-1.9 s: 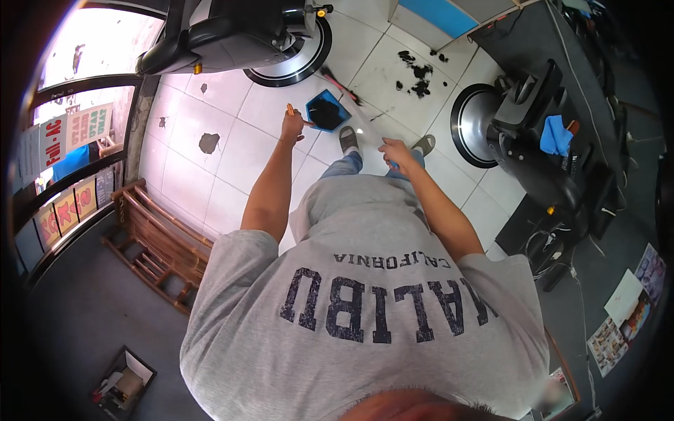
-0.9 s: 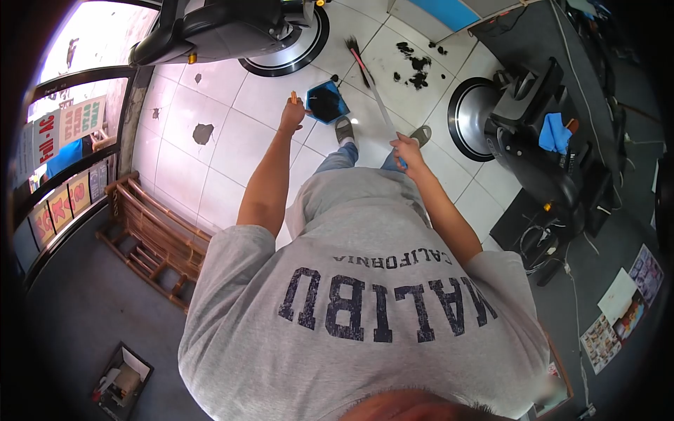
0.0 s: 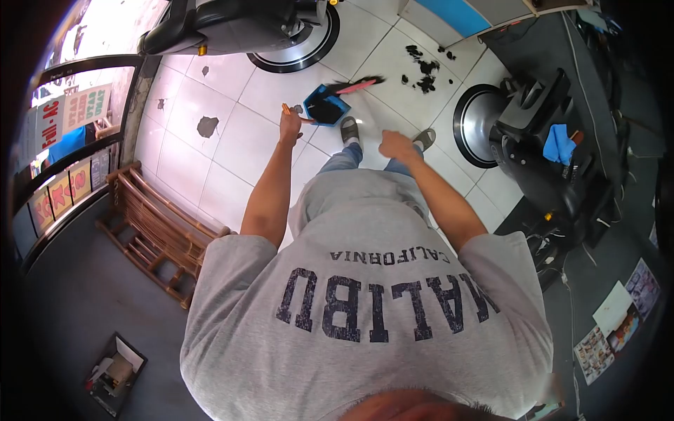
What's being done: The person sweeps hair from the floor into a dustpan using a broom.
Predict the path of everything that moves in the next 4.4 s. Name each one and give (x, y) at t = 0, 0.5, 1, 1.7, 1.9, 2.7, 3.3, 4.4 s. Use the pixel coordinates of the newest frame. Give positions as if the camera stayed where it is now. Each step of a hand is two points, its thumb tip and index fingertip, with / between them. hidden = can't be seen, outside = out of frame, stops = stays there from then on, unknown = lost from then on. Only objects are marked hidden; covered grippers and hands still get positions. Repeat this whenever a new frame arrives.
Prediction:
broom with red head and grey handle: (360, 95) (358, 90) (372, 96) (352, 91) (364, 96) (367, 94) (339, 105) (363, 110)
blue dustpan with orange handle: (324, 106) (322, 108) (320, 108) (318, 110) (318, 114) (316, 117) (310, 119) (315, 113)
right hand: (386, 144)/(388, 137) (391, 149)/(391, 139) (419, 162)/(418, 144) (383, 147)/(386, 133) (385, 139)/(385, 136) (381, 136)/(384, 139) (367, 140)/(369, 139) (402, 149)/(402, 147)

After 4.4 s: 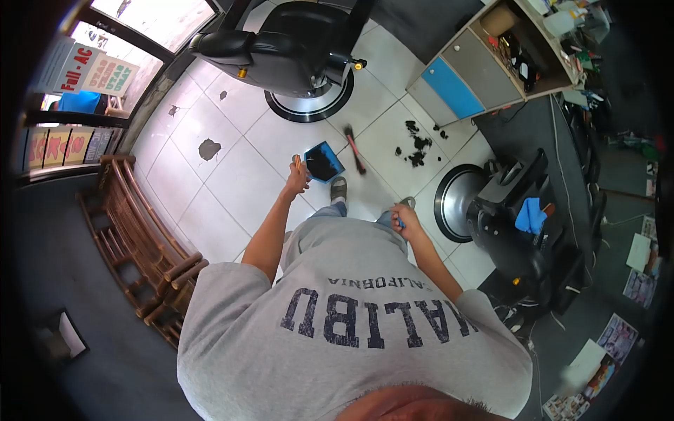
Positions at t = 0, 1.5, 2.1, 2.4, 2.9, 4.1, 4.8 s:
broom with red head and grey handle: (364, 168) (403, 181) (399, 166) (386, 175) (398, 177) (437, 176) (442, 171)
blue dustpan with orange handle: (321, 162) (371, 159) (368, 162) (366, 161) (369, 164) (398, 176) (409, 177)
left hand: (305, 160)/(300, 165) (363, 145)/(351, 149) (364, 148)/(356, 146) (363, 152)/(356, 150) (362, 157)/(353, 149) (392, 174)/(381, 168) (404, 177)/(392, 173)
right hand: (391, 208)/(391, 207) (396, 221)/(397, 223) (399, 208)/(400, 210) (402, 201)/(400, 205) (400, 206)/(399, 208) (457, 212)/(455, 213) (456, 214)/(452, 202)

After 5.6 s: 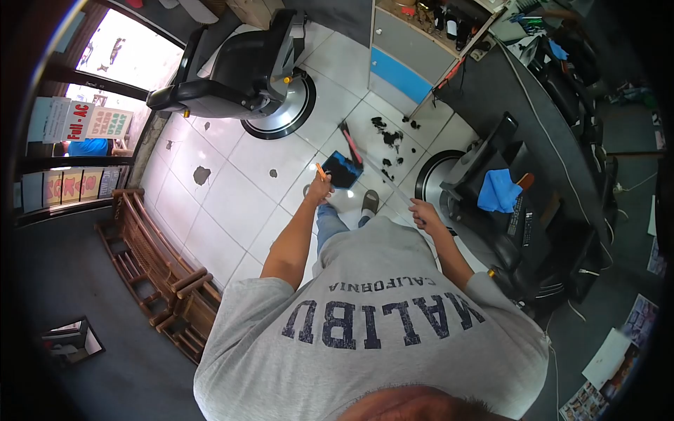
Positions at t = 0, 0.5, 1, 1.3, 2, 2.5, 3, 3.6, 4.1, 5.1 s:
broom with red head and grey handle: (366, 160) (393, 173) (370, 153) (357, 175) (317, 144) (334, 136) (354, 106) (432, 109) (420, 127) (369, 103)
blue dustpan with orange handle: (340, 171) (340, 171) (338, 169) (330, 167) (280, 172) (266, 161) (291, 141) (327, 139) (325, 130) (313, 141)
left hand: (330, 176)/(326, 174) (328, 177)/(324, 176) (325, 176)/(311, 173) (313, 178)/(312, 175) (251, 185)/(261, 192) (245, 180)/(258, 186) (252, 176)/(268, 176) (278, 156)/(289, 161) (283, 155)/(293, 161) (269, 165)/(281, 170)
right hand: (412, 209)/(412, 199) (405, 189)/(411, 193) (395, 198)/(393, 185) (394, 206)/(393, 196) (356, 183)/(355, 170) (376, 168)/(375, 159) (370, 140)/(371, 134) (442, 153)/(442, 145) (447, 169)/(446, 163) (396, 131)/(397, 128)

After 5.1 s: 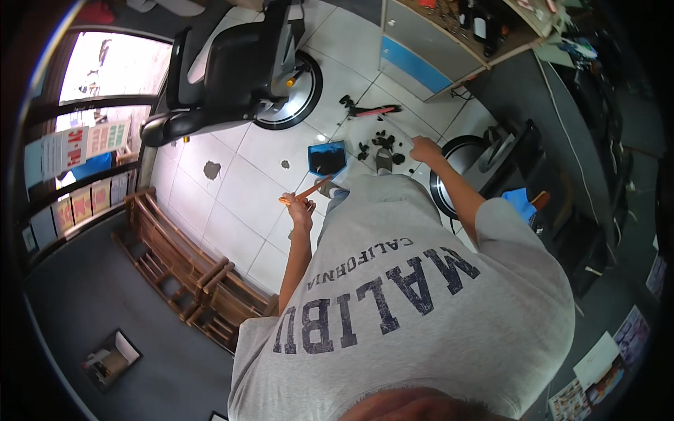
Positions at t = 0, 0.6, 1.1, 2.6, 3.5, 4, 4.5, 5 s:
broom with red head and grey handle: (384, 117) (345, 135) (345, 138) (301, 167) (259, 188) (266, 184) (285, 182) (295, 161)
blue dustpan with orange handle: (326, 160) (313, 174) (308, 171) (251, 198) (257, 188) stops
left hand: (284, 193)/(296, 192) (278, 208)/(290, 207) (270, 206)/(283, 205) (233, 212)/(240, 215) (239, 185)/(245, 188) stops
right hand: (415, 151)/(416, 145) (387, 163)/(384, 156) (381, 163)/(382, 159) (335, 206)/(341, 195) (307, 215)/(310, 206) (308, 214)/(312, 205) (312, 212)/(314, 206) (320, 200)/(327, 187)

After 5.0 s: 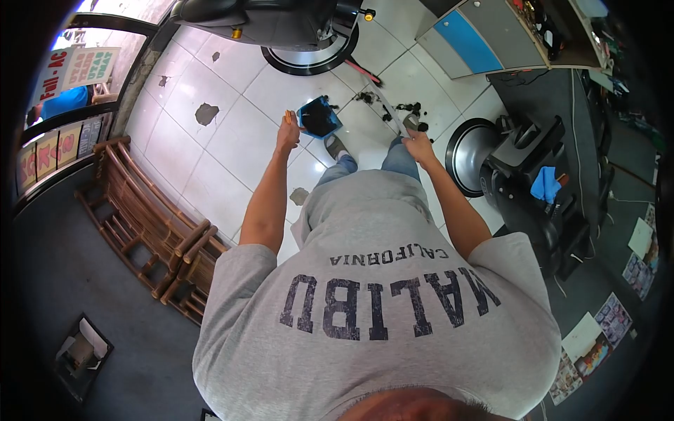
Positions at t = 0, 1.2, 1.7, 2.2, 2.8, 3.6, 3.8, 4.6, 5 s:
broom with red head and grey handle: (377, 92) (306, 100) (376, 115) (437, 85) (366, 96) (372, 121) (369, 106) (396, 136) (281, 130)
blue dustpan with orange handle: (317, 118) (304, 138) (293, 159) (303, 128) (316, 114) (315, 114) (317, 116) (293, 171) (264, 176)
left hand: (294, 112)/(292, 119) (265, 177)/(277, 181) (265, 177)/(276, 180) (264, 144)/(271, 151) (290, 115)/(291, 123) (288, 114)/(289, 121) (279, 129)/(285, 138) (242, 219)/(257, 215) (217, 215)/(232, 213)
right hand: (404, 139)/(407, 127) (349, 125)/(346, 119) (442, 155)/(439, 144) (445, 121)/(443, 126) (397, 149)/(397, 140) (396, 154)/(394, 151) (405, 152)/(405, 153) (414, 185)/(412, 189) (328, 158)/(324, 152)

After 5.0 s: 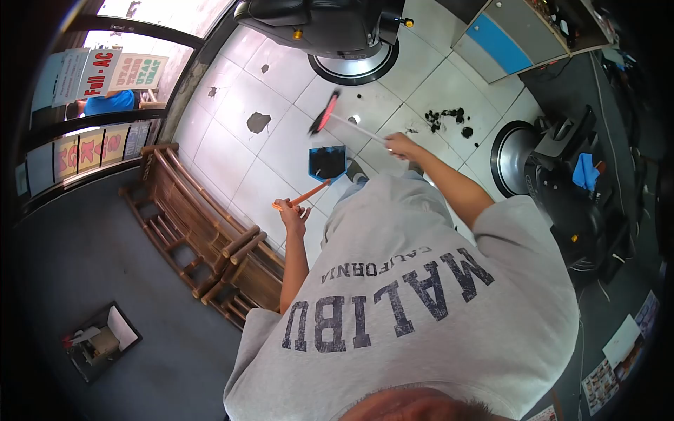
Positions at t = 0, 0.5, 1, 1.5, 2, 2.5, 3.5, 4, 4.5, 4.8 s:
broom with red head and grey handle: (342, 121) (389, 125) (440, 187) (402, 254) (457, 175) (466, 137) (497, 239) (492, 202) (487, 180) (490, 203)
blue dustpan with orange handle: (326, 164) (309, 149) (364, 123) (425, 115) (435, 100) (425, 86) (455, 141) (474, 157) (473, 154) (475, 152)
left hand: (277, 200)/(292, 200) (270, 174)/(281, 180) (314, 124)/(319, 135) (373, 88)/(369, 100) (401, 68)/(394, 79) (395, 53)/(390, 66) (437, 105)/(425, 111) (470, 127)/(458, 138) stops
right hand: (388, 146)/(383, 142) (430, 150)/(432, 154) (418, 272)/(421, 270) (395, 257)/(392, 261) (474, 173)/(476, 177) (451, 173)/(450, 178) (476, 257)/(476, 255) (466, 229)/(468, 227) (461, 218)/(464, 213) (457, 222)/(461, 221)

